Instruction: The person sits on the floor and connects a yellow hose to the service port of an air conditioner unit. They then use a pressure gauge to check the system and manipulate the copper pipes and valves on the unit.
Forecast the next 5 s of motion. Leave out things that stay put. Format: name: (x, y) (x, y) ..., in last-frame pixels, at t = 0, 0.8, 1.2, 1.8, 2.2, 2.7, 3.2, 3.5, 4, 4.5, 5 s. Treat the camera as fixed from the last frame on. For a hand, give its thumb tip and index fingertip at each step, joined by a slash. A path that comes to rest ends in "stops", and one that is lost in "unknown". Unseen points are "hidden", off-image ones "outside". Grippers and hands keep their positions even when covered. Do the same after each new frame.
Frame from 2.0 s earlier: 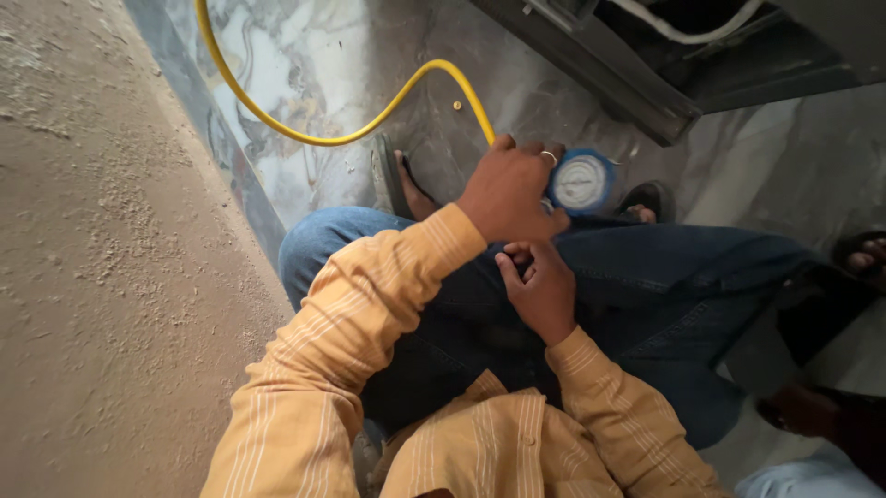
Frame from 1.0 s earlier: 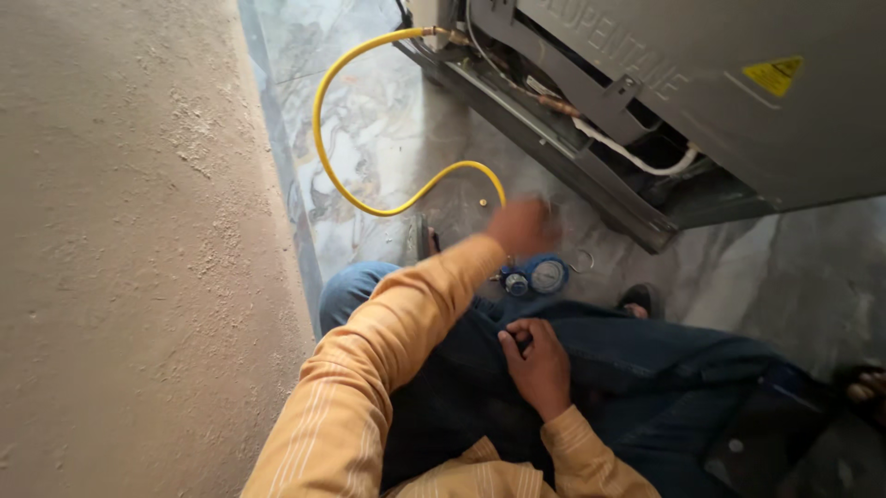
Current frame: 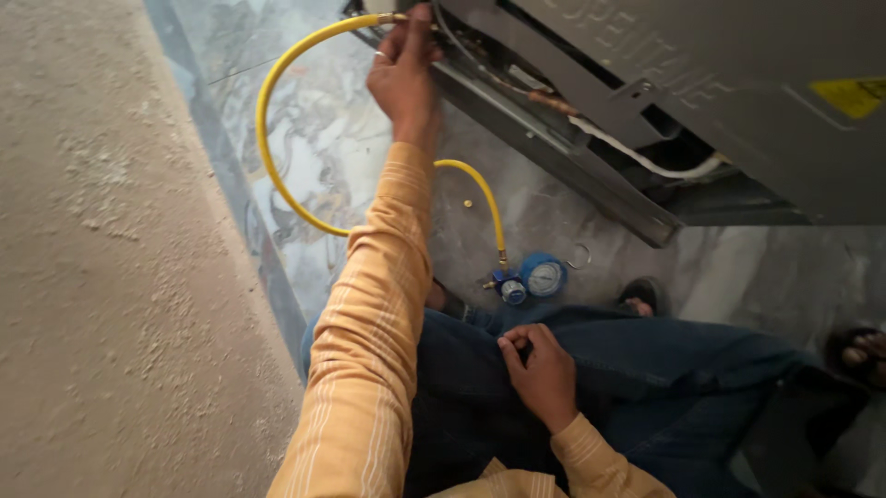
yellow hose: (269, 166) (280, 182) stops
left hand: (419, 12)/(421, 17) (459, 82)/(461, 97) (561, 120)/(567, 118) (565, 122)/(572, 127) (566, 115)/(568, 127) (569, 120)/(575, 130) (558, 125)/(567, 117) stops
right hand: (503, 342)/(511, 340) (507, 355)/(517, 350) (509, 362)/(516, 357) (503, 357)/(510, 353) stops

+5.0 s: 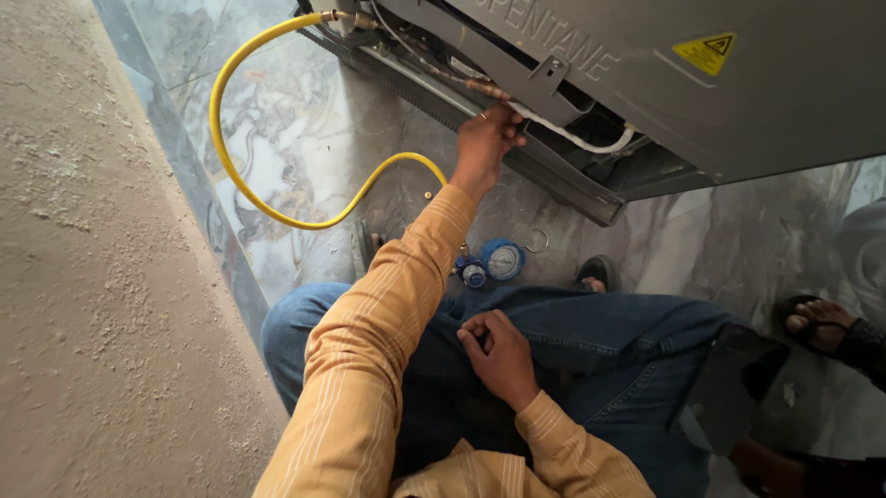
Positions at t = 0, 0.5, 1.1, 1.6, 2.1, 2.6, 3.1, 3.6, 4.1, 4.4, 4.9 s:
left hand: (507, 106)/(514, 103) (517, 117)/(524, 108) (522, 117)/(528, 112) (521, 116)/(530, 110) (520, 115)/(527, 108) (535, 122)/(536, 119) (534, 120)/(536, 108) (526, 119)/(530, 110) (498, 103)/(501, 109) (518, 113)/(523, 110) (505, 105)/(513, 104)

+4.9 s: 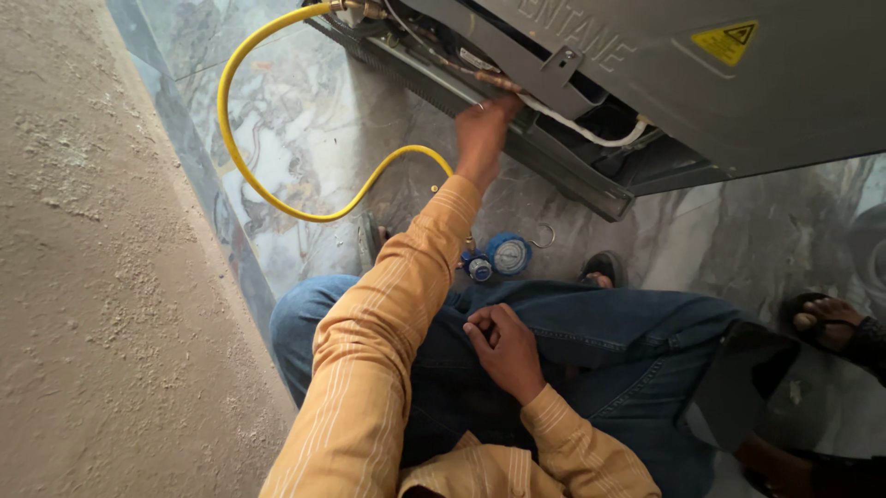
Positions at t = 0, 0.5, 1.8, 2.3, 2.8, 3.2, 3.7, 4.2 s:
left hand: (513, 100)/(521, 98) (518, 99)/(519, 111) (523, 106)/(528, 110) (525, 107)/(534, 103) (527, 108)/(532, 103) (523, 109)/(529, 102) (519, 111)/(528, 97) (528, 110)/(535, 106)
right hand: (468, 326)/(476, 320) (467, 327)/(474, 321) (467, 326)/(472, 319) (467, 326)/(473, 319) (465, 324)/(472, 318) (460, 388)/(462, 394) (453, 412)/(463, 413) (508, 314)/(568, 280)

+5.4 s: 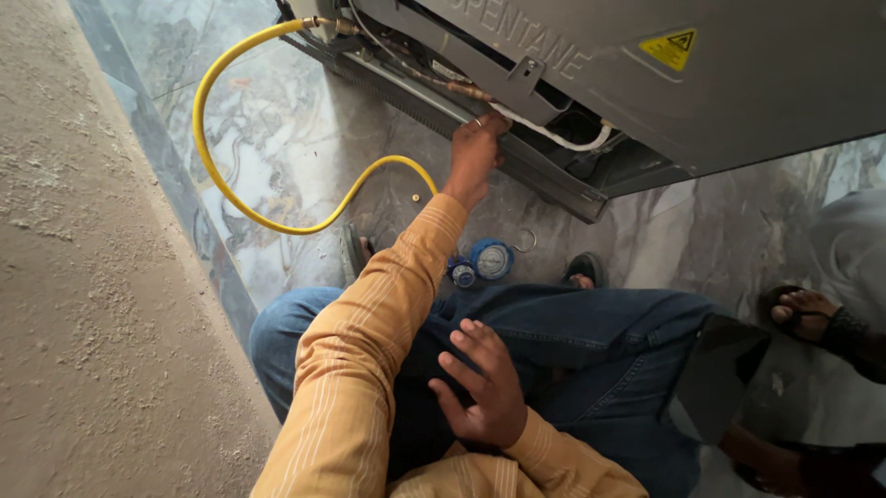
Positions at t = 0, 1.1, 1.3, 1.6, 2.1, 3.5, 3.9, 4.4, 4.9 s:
blue pressure gauge: (486, 261) (486, 261) (486, 261) (486, 261) (486, 261) (484, 263) (473, 254) (502, 234) (500, 234)
yellow hose: (217, 183) (217, 183) (217, 183) (217, 183) (217, 183) (217, 183) (217, 183) (221, 198) (232, 195)
left hand: (504, 122)/(511, 120) (503, 120)/(509, 121) (502, 120)/(510, 119) (503, 119)/(511, 114) (497, 119)/(501, 125) (485, 115)/(489, 115) (495, 111)/(502, 112) (494, 111)/(499, 117) (500, 115)/(501, 123)
right hand: (434, 381)/(444, 355) (447, 342)/(451, 319) (440, 348)/(439, 326) (438, 350)/(437, 327) (438, 353)/(436, 332) (468, 278)/(511, 238) (438, 271)/(486, 224) (468, 273)/(505, 240) (469, 270)/(495, 262)

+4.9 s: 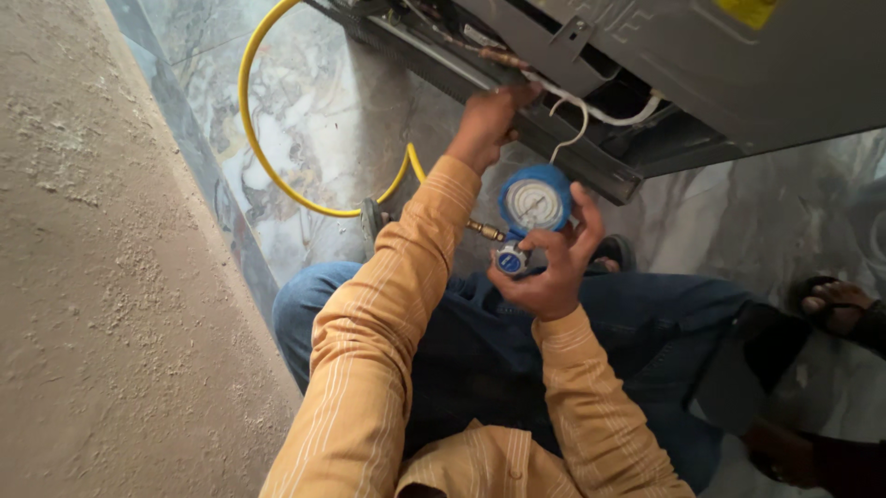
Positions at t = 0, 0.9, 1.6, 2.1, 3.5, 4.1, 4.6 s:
blue pressure gauge: (532, 210) (566, 180) (544, 164) (554, 198) (544, 251) stops
yellow hose: (259, 159) (263, 162) (274, 148) (266, 159) (262, 166) stops
left hand: (534, 83)/(533, 93) (511, 68)/(516, 74) (512, 68)/(519, 73) (481, 57)/(492, 65) (430, 45)/(472, 47) (431, 27)/(475, 36) (413, 52)/(452, 55)
right hand: (498, 247)/(527, 239) (520, 201)/(558, 211) (501, 181)/(531, 194) (510, 214)/(542, 226) (499, 268)/(535, 275) stops

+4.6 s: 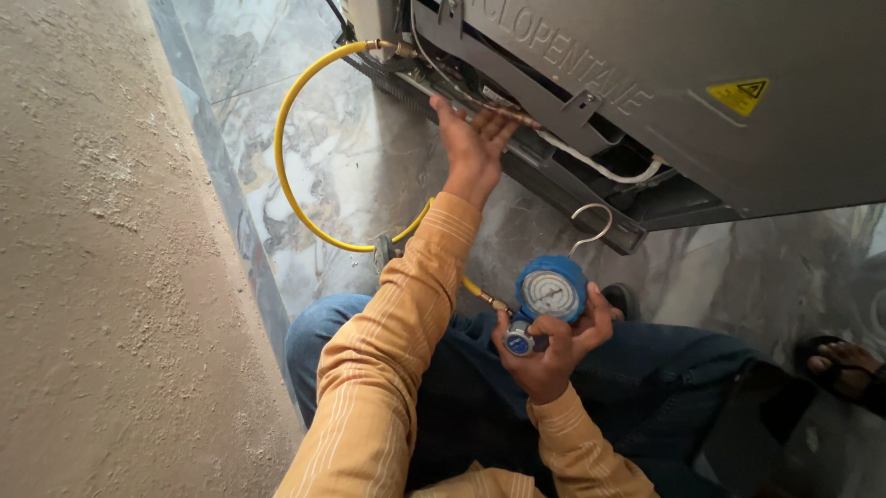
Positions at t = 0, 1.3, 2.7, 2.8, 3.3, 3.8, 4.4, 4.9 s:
left hand: (436, 102)/(471, 105) (393, 80)/(440, 62) (376, 72)/(429, 53) (372, 77)/(427, 54) (439, 104)/(481, 100) (454, 93)/(513, 99) (460, 86)/(496, 99) (418, 96)/(458, 90)

